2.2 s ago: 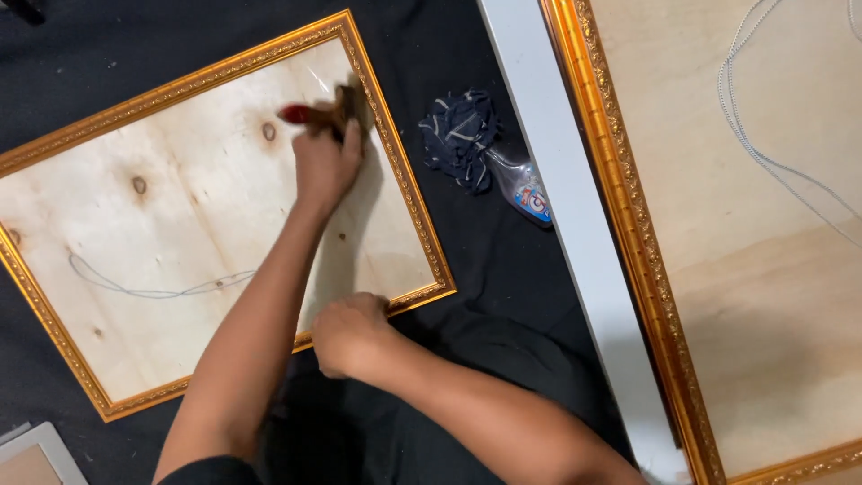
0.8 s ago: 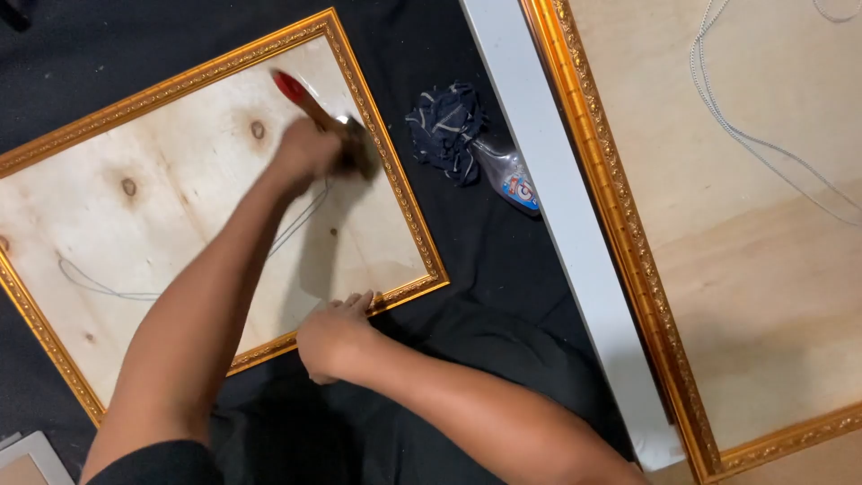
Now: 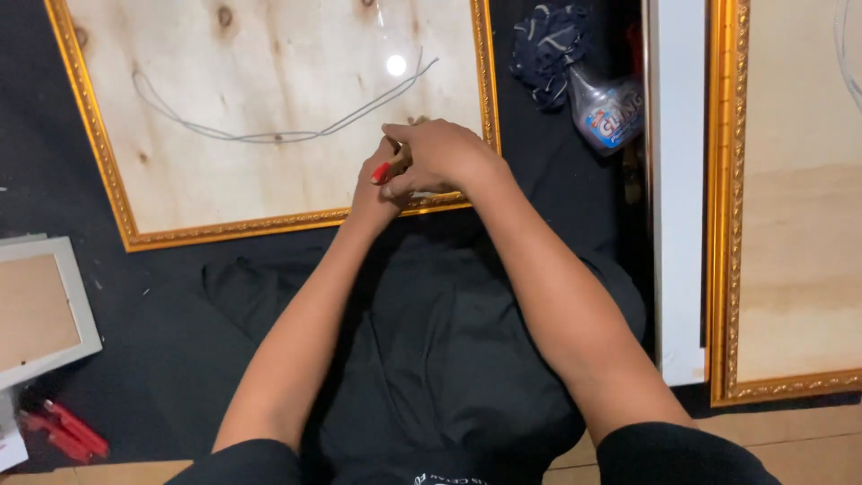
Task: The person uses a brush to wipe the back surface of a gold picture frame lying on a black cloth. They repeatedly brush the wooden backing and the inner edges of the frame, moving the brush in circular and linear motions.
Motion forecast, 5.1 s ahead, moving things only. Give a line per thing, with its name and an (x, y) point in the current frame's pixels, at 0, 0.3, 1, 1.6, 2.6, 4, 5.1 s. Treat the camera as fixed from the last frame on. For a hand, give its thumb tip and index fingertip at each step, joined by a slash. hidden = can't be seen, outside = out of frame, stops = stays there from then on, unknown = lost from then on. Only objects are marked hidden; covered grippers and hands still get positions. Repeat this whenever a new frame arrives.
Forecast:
paintbrush with red-tipped wooden handle: (400, 158) (396, 168) (464, 147) (332, 175) (365, 174) (126, 206) (132, 193)
left hand: (418, 187)/(412, 165) (398, 230)/(379, 208) (188, 247)/(99, 215) (189, 242)/(105, 216) stops
right hand: (392, 188)/(385, 133) (395, 178)/(402, 170) (451, 135)/(480, 147) (326, 154)/(341, 185) (350, 163)/(370, 185) (108, 188)/(146, 211) (119, 186)/(133, 177)

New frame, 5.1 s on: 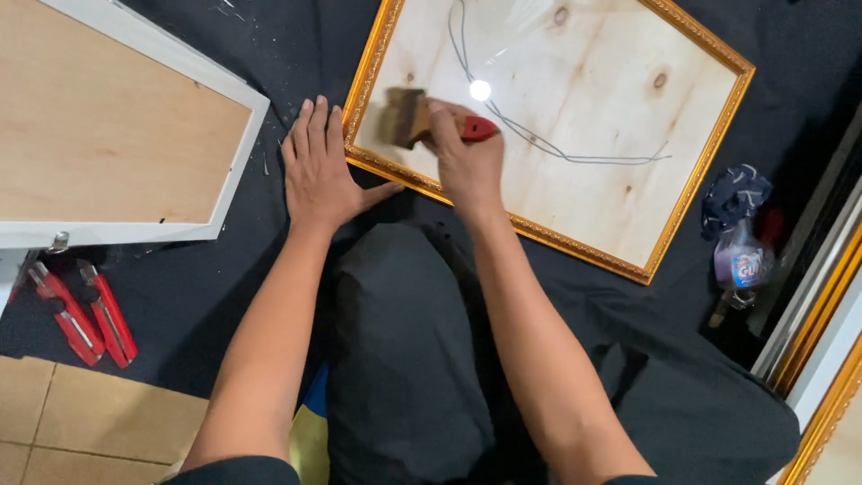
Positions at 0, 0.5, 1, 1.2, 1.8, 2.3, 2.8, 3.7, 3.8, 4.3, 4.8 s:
paintbrush with red-tipped wooden handle: (431, 121) (385, 127) (584, 202) (437, 171) (443, 56) outside outside (617, 171) (623, 176) (593, 58) outside
right hand: (439, 111)/(434, 105) (401, 118)/(398, 101) (580, 204)/(588, 190) (440, 161)/(439, 144) (449, 25)/(440, 40) outside outside (614, 157)/(615, 152) (611, 164)/(614, 162) (607, 50)/(599, 48) (456, 7)/(454, 3)

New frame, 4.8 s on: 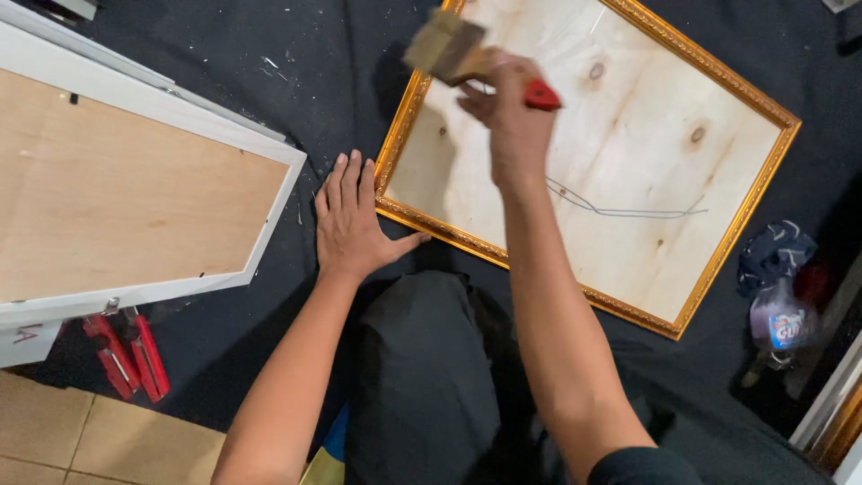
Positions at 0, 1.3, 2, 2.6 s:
paintbrush with red-tipped wooden handle: (474, 65) (703, 134) (594, 6) outside
right hand: (494, 72)/(492, 67) (702, 122)/(705, 124) outside/(574, 16) outside

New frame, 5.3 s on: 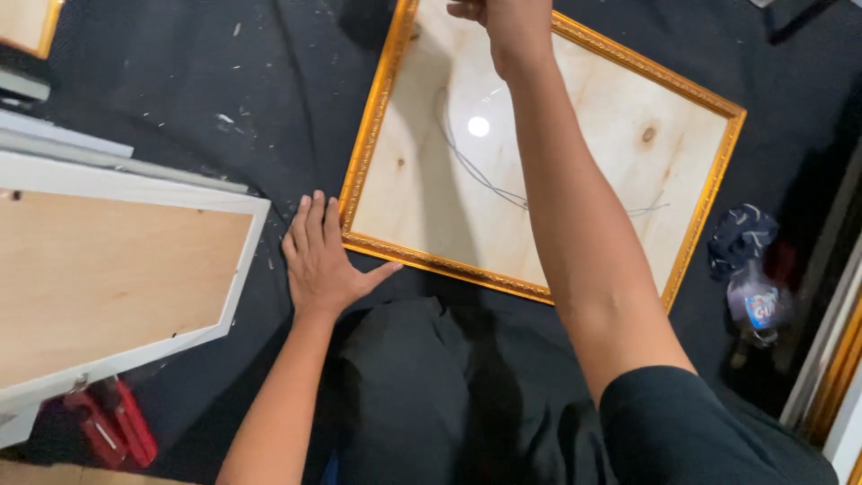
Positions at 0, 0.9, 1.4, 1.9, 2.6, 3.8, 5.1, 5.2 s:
paintbrush with red-tipped wooden handle: hidden hidden hidden hidden (543, 274) (466, 229) (563, 258) (509, 254)
right hand: outside (563, 12)/(563, 24) unknown

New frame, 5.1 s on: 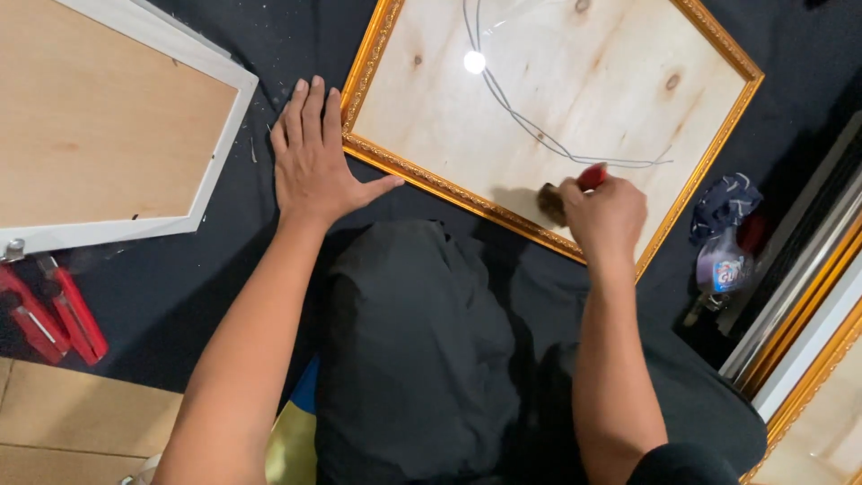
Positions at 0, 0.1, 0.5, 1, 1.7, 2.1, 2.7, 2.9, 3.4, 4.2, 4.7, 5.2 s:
paintbrush with red-tipped wooden handle: (570, 193) (516, 182) (551, 120) (517, 186) (608, 221) (499, 34) (479, 62) outside outside outside (650, 92) (708, 28)
right hand: (569, 180)/(577, 212) (508, 169)/(522, 201) (558, 126)/(550, 115) (507, 192)/(502, 178) (605, 210)/(595, 209) (518, 34)/(509, 22) (478, 63)/(470, 55) outside outside outside (645, 78)/(646, 83) (704, 21)/(702, 16)

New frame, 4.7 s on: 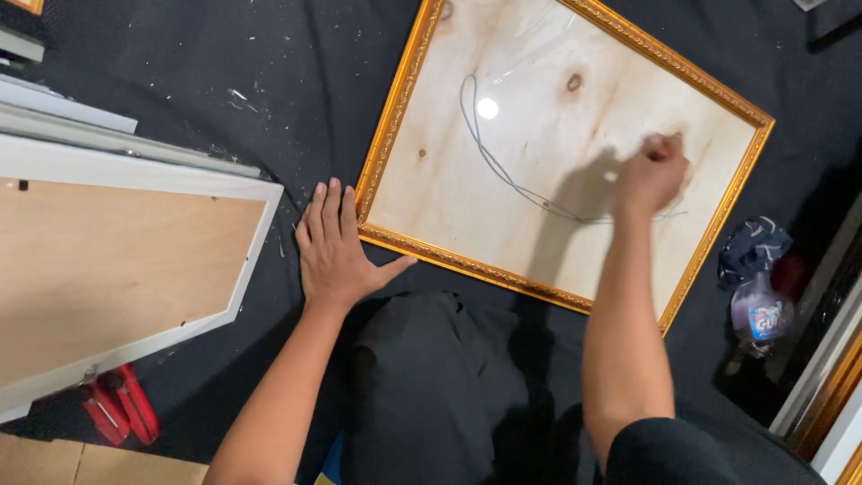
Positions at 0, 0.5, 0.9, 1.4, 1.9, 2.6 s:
paintbrush with red-tipped wooden handle: (655, 151) (702, 100) (546, 82) (759, 171) outside (486, 37)
right hand: (649, 138)/(650, 143) (696, 95)/(694, 90) (519, 84)/(523, 78) (755, 149)/(744, 152) outside (498, 31)/(485, 39)

